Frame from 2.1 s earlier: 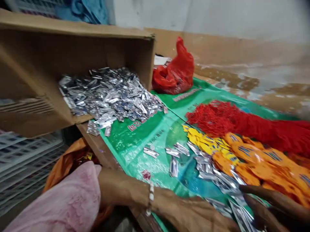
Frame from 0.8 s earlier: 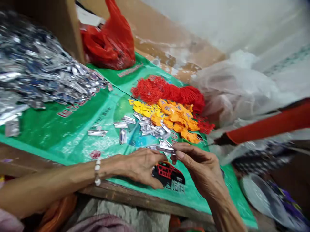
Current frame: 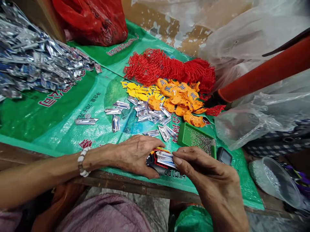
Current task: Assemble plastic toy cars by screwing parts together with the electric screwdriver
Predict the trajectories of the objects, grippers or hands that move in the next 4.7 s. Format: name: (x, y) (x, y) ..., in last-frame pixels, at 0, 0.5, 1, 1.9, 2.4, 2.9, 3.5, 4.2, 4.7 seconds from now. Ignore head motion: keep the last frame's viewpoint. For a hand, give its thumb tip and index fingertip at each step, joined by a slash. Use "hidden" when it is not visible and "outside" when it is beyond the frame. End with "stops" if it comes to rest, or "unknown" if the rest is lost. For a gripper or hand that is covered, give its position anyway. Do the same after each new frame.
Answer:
black toy car body: (157, 161) (158, 163) (159, 161) (157, 163) (159, 162) (160, 165) (160, 167) (164, 167) (164, 166)
silver plastic side panel: (166, 159) (161, 159) (160, 158) (158, 158) (159, 161) (159, 158) (163, 160) (163, 163) (163, 166)
left hand: (157, 176)/(162, 156) (157, 176)/(160, 158) (162, 172)/(163, 158) (164, 169)/(167, 155) (164, 173)/(163, 159) (168, 167)/(164, 159) (167, 162)/(168, 156) (163, 178)/(165, 158) (160, 180)/(166, 149)
right hand: (175, 158)/(174, 158) (168, 157)/(164, 155) (169, 158)/(163, 154) (168, 162)/(164, 156) (169, 162)/(164, 158) (169, 162)/(164, 158) (172, 168)/(174, 162) (174, 164)/(173, 165) (175, 165)/(174, 169)

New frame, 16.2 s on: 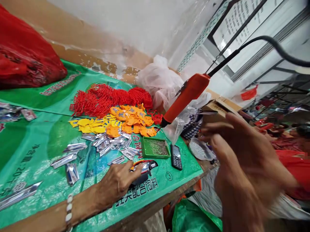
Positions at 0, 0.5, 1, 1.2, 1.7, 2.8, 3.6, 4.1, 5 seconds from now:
black toy car body: (142, 173) (143, 170) (147, 165) (149, 164) stops
silver plastic side panel: (142, 168) (143, 167) (146, 163) (148, 162) stops
orange electric screwdriver: (186, 98) (180, 90) (179, 103) (180, 104) (176, 106) stops
left hand: (126, 170)/(144, 166) (129, 171)/(143, 167) (133, 166)/(145, 163) (136, 165)/(146, 162) (137, 166)/(147, 162) (138, 165)/(146, 162) (136, 165)/(146, 161) (137, 165)/(147, 161) (140, 164)/(146, 161)

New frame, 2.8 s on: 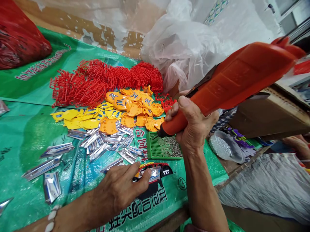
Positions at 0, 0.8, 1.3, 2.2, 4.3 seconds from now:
orange electric screwdriver: (225, 85) (220, 86) (220, 86) (222, 87) (250, 77)
left hand: (137, 182)/(150, 173) (135, 180)/(150, 172) (137, 180)/(151, 172) (140, 181)/(150, 173) (131, 177)/(149, 174)
right hand: (180, 97)/(183, 96) (173, 96)/(176, 96) (175, 95)/(178, 97) (176, 98)/(180, 97) (194, 88)/(191, 95)

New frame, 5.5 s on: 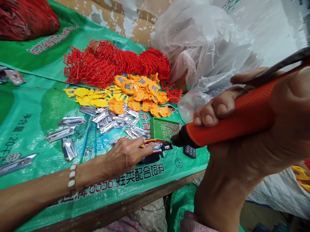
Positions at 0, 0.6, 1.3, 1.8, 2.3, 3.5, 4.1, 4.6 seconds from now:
orange electric screwdriver: (245, 113) (245, 113) (250, 114) (249, 115) (248, 117) (248, 122) (249, 122) (245, 125)
left hand: (141, 147)/(154, 146) (144, 149)/(154, 147) (140, 147)/(155, 146) (136, 147)/(153, 147) stops

